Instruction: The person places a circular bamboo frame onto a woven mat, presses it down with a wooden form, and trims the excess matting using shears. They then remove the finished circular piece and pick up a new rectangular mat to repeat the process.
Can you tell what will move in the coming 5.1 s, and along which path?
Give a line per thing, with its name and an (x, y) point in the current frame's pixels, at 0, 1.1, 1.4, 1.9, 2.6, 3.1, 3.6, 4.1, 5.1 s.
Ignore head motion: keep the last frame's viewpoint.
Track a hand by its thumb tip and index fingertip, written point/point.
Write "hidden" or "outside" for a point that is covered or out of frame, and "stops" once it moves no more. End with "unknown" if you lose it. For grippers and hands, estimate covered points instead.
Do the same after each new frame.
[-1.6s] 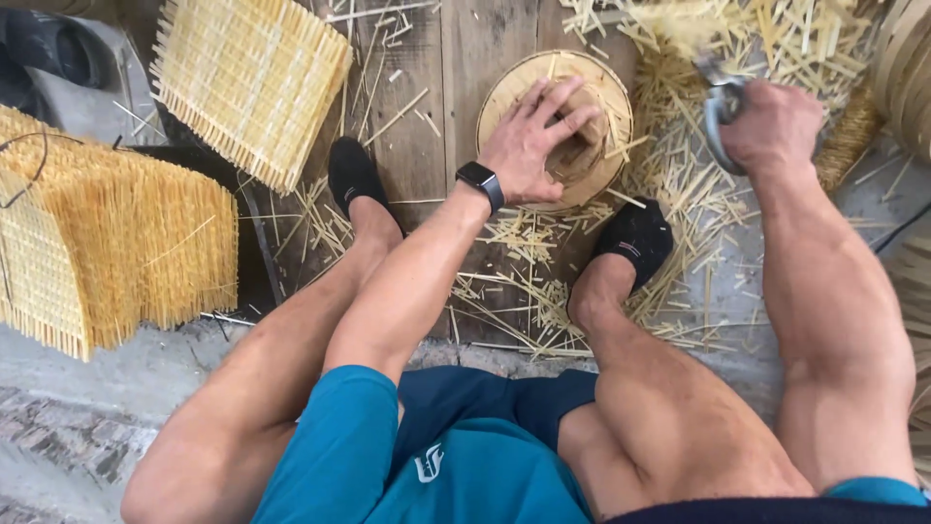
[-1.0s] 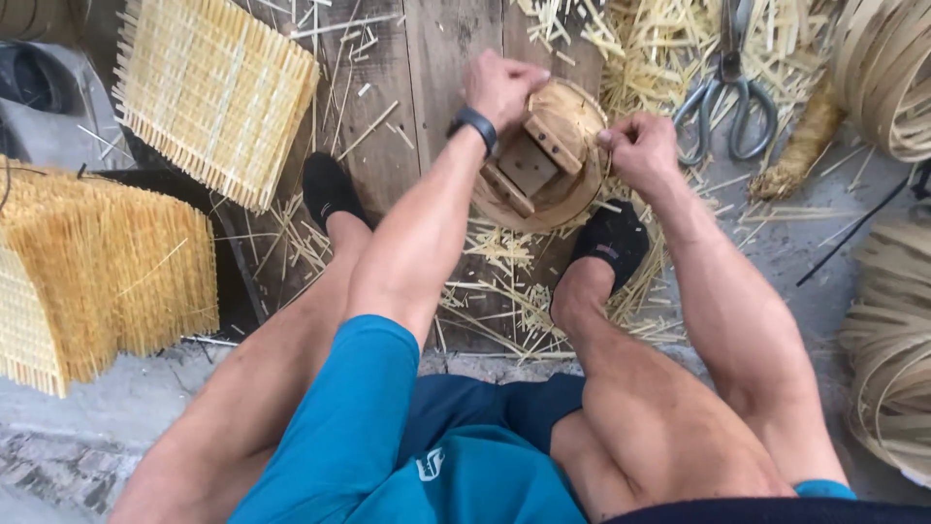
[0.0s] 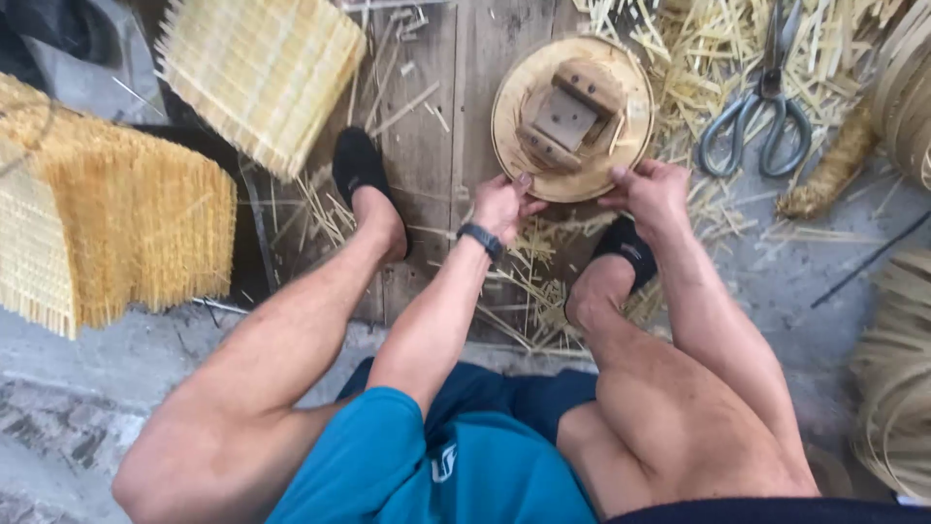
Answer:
round wooden form with block base: (572, 119) (694, 107) (669, 122) (556, 107) (546, 90) (547, 89) (547, 89) (547, 89) hidden
round woven bamboo tray: (572, 122) (514, 147) hidden hidden hidden hidden hidden hidden hidden
woven bamboo mat: hidden hidden hidden hidden hidden hidden (442, 49) (454, 10) (536, 71)
woven bamboo mat: (259, 76) (259, 76) (259, 76) (259, 76) (247, 32) (271, 30) (404, 7) (181, 19) (264, 59)
left hand: (527, 171)/(532, 168) (458, 169)/(460, 171) (517, 16)/(517, 26) (444, 78)/(424, 51) (318, 57)/(288, 24) (328, 74)/(311, 46) (377, 117)/(375, 68) (199, 86)/(161, 59) (462, 90)/(453, 84)
right hand: (616, 165)/(611, 165) (718, 154)/(719, 99) (700, 157)/(689, 109) (607, 145)/(601, 145) (616, 137)/(604, 139) (612, 145)/(604, 151) (684, 69)/(653, 77) (542, 64)/(542, 71) (616, 91)/(624, 94)

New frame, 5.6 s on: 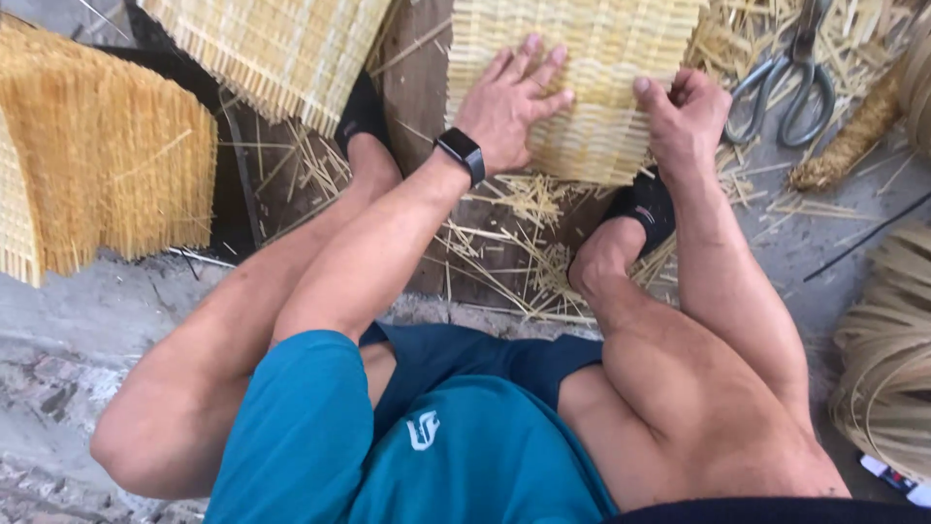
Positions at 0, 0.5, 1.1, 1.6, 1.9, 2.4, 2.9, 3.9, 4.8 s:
woven bamboo mat: (573, 76) (549, 76) stops
thin bamboo hoop: hidden hidden outside (712, 94) (642, 178) (631, 225) (608, 65) (553, 72) (564, 68)
left hand: (517, 144)/(570, 97) (507, 185)/(543, 121) (509, 178)/(543, 119) outside (603, 72)/(625, 76) (561, 1)/(564, 113) outside (468, 59)/(466, 55) (482, 49)/(472, 48)
right hand: (643, 81)/(652, 80) (895, 169)/(915, 162) outside (668, 232)/(666, 215) (674, 86)/(697, 69) (594, 109)/(588, 101) (810, 2)/(748, 64) (643, 72)/(655, 65) (651, 67)/(660, 65)

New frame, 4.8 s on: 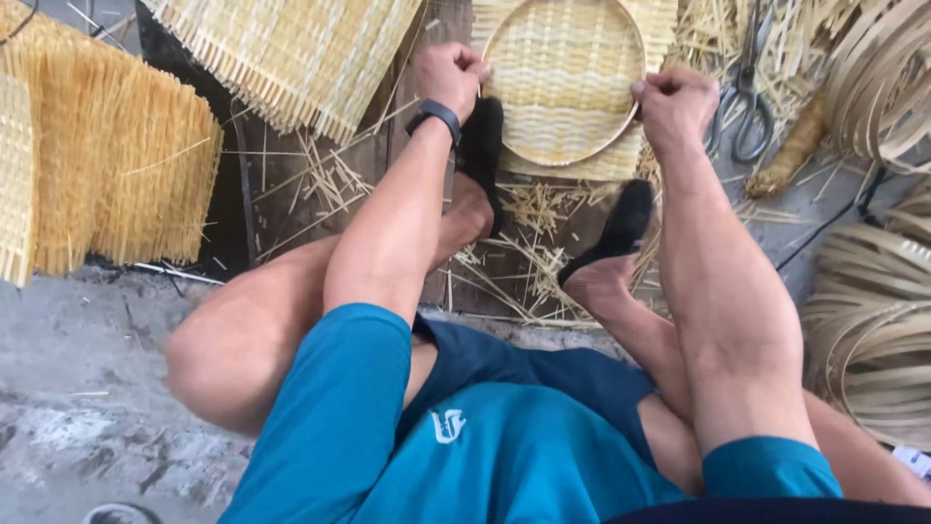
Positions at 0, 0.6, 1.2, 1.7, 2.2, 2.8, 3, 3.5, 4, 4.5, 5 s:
large metal shears: (745, 82) (745, 82) (745, 82) (745, 82) (745, 82) (715, 101) (715, 119) (656, 135) (647, 112) stops
round wooden form with block base: hidden hidden hidden hidden hidden (550, 64) (559, 55) (570, 94) (579, 104) stops
woven bamboo mat: (567, 76) (585, 59) (552, 94) (570, 103) (600, 99) (575, 56) (584, 40) (588, 85) (594, 95) (587, 94) (592, 87)
thin bamboo hoop: (561, 79) (576, 63) (539, 98) (543, 104) (570, 98) (550, 67) (559, 57) (570, 98) (579, 106) stops
left hand: (486, 60)/(476, 59) (560, 5)/(552, 4) outside outside/(533, 11) (581, 64)/(563, 22) (569, 88)/(501, 28) (585, 73)/(508, 18) (594, 124)/(564, 28) (582, 147)/(588, 43) (576, 158)/(594, 56) (578, 141)/(562, 51)
right hand: (639, 79)/(646, 77) (505, 157)/(531, 80) (563, 42)/(562, 17) (602, 18)/(593, 48) (741, 54)/(751, 63) (690, 151)/(733, 128) (690, 164)/(719, 144) (656, 152)/(697, 130) (663, 126)/(698, 116) (672, 130)/(697, 127) (663, 134)/(698, 125)

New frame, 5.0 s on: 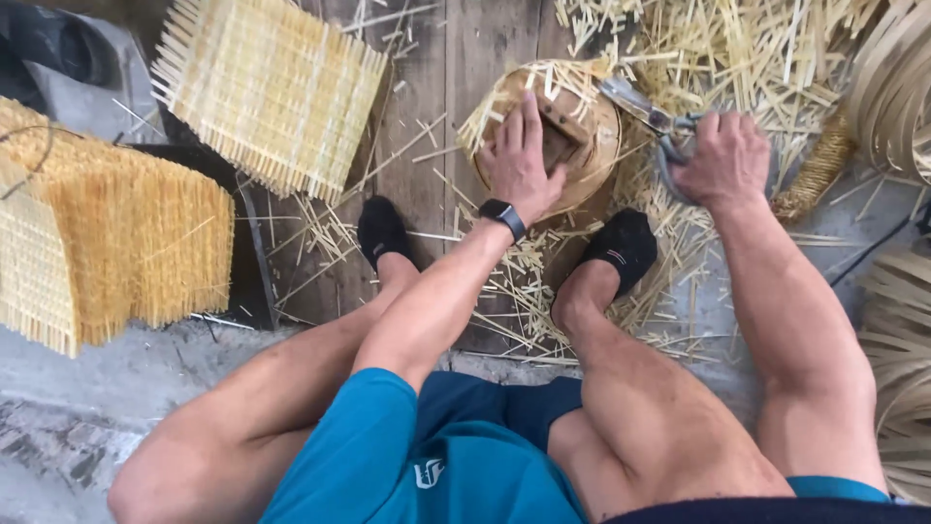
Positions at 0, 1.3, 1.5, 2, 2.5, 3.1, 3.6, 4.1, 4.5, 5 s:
large metal shears: (660, 122) (648, 122) (669, 139) (660, 119) (641, 110) (670, 130) (653, 140) (735, 113) stops
round wooden form with block base: (550, 138) (549, 146) (549, 144) (549, 135) (555, 138) (554, 143) (562, 145) (546, 149) (553, 156) (543, 162)
woven bamboo mat: (544, 137) (544, 141) (548, 139) (550, 132) (556, 136) (553, 144) (560, 146) (545, 153) (557, 159) (551, 162)
thin bamboo hoop: (550, 140) (548, 147) (548, 145) (548, 136) (554, 139) (553, 144) (560, 146) (545, 153) (557, 159) (551, 162)
left hand: (560, 173)/(521, 94) (575, 182)/(540, 90) (565, 189)/(559, 92) (576, 183)/(543, 90) (597, 169)/(552, 88) (574, 200)/(590, 115) (601, 185)/(570, 97) (568, 89)/(553, 63) (596, 83)/(585, 83) (552, 72)/(550, 65)
right hand: (667, 150)/(711, 135) (664, 150)/(703, 126) (671, 153)/(708, 141) (672, 147)/(711, 127) (657, 139)/(697, 114) (684, 147)/(705, 139) (658, 173)/(698, 162) (669, 154)/(680, 150) (623, 153)/(629, 161) (620, 153)/(632, 156)

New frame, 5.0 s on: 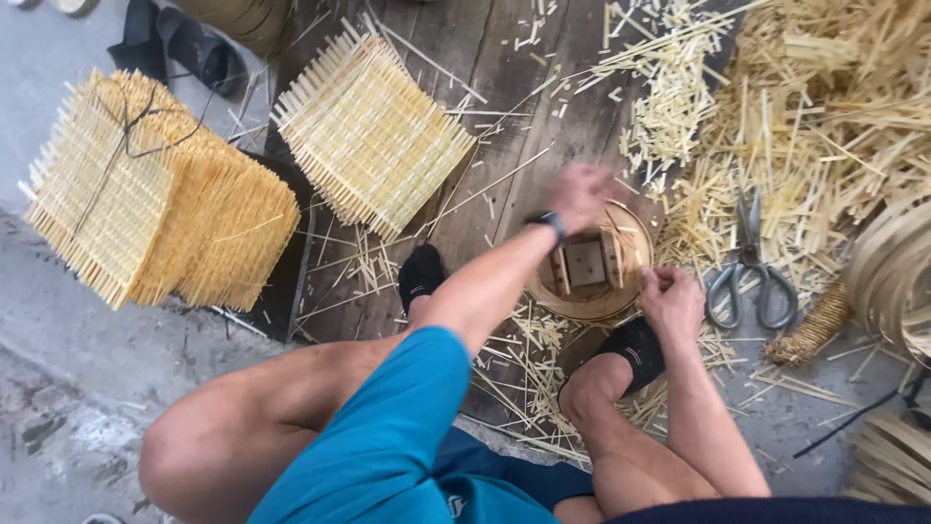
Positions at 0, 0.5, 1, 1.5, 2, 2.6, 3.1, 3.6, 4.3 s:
round wooden form with block base: (588, 259) (589, 256) (592, 230) (608, 226) (637, 234) (692, 264) (590, 212) (591, 209) hidden
woven bamboo mat: (588, 262) (588, 259) (589, 232) (587, 217) (597, 211) (663, 14) hidden hidden hidden
woven bamboo mat: (374, 131) (374, 131) (374, 131) (374, 131) (374, 131) (374, 131) (374, 131) (503, 136) (590, 209)
thin bamboo hoop: (588, 262) (588, 258) (590, 231) (590, 219) (602, 215) (663, 14) hidden hidden hidden
left hand: (604, 192)/(602, 186) (541, 233)/(532, 230) (544, 265)/(547, 265) (555, 225)/(565, 204) (557, 194)/(561, 192) (577, 157)/(585, 168) (493, 190)/(470, 159) (507, 202)/(518, 176) (523, 214)/(519, 201)
right hand: (648, 269)/(657, 275) (644, 277)/(643, 284) (633, 272)/(624, 281) (594, 245)/(655, 228) (638, 255)/(655, 242) (712, 296)/(705, 260) (633, 264)/(623, 258) (693, 243)/(672, 238) (669, 256)/(689, 249)

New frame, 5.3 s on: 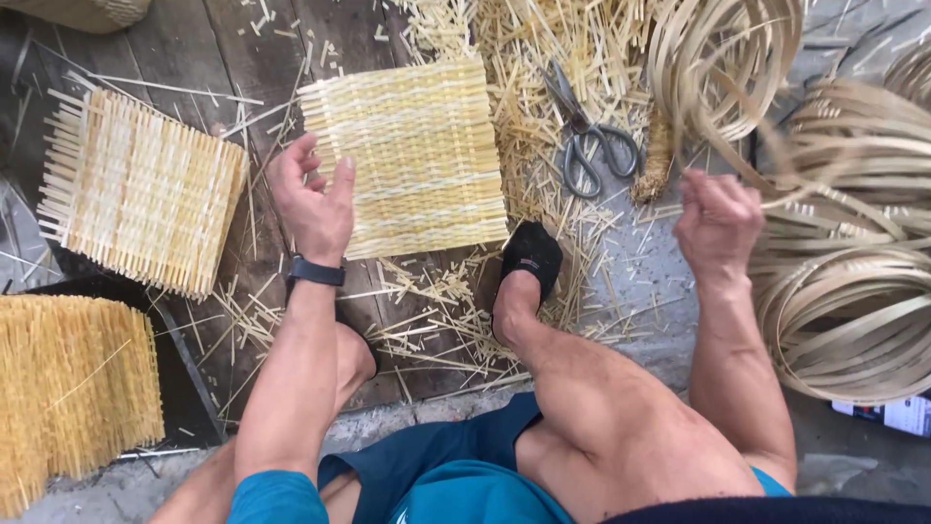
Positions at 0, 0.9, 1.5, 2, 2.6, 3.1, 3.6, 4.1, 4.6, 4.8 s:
thin bamboo hoop: (759, 134) (490, 257) (443, 136) (468, 160) (437, 133) (432, 130) (440, 144) (437, 144) (440, 157) (444, 145)
loosely curled bamboo hoop: (793, 163) (662, 178) stops
left hand: (350, 162)/(313, 138) (419, 133)/(459, 187) (346, 138)/(380, 147) (370, 113)/(382, 138) (318, 109)/(342, 119) (359, 146)/(351, 138) (375, 157)/(364, 158) (377, 165)/(367, 168) (375, 171)/(368, 174) (385, 161)/(360, 140)
right hand: (695, 184)/(686, 186) (469, 180)/(467, 167) (521, 112)/(507, 116) (543, 100)/(520, 128) (529, 98)/(518, 93) (506, 113)/(506, 100) (511, 120)/(508, 112) (509, 126)/(509, 118) (508, 139)/(512, 133) (446, 183)/(454, 119)

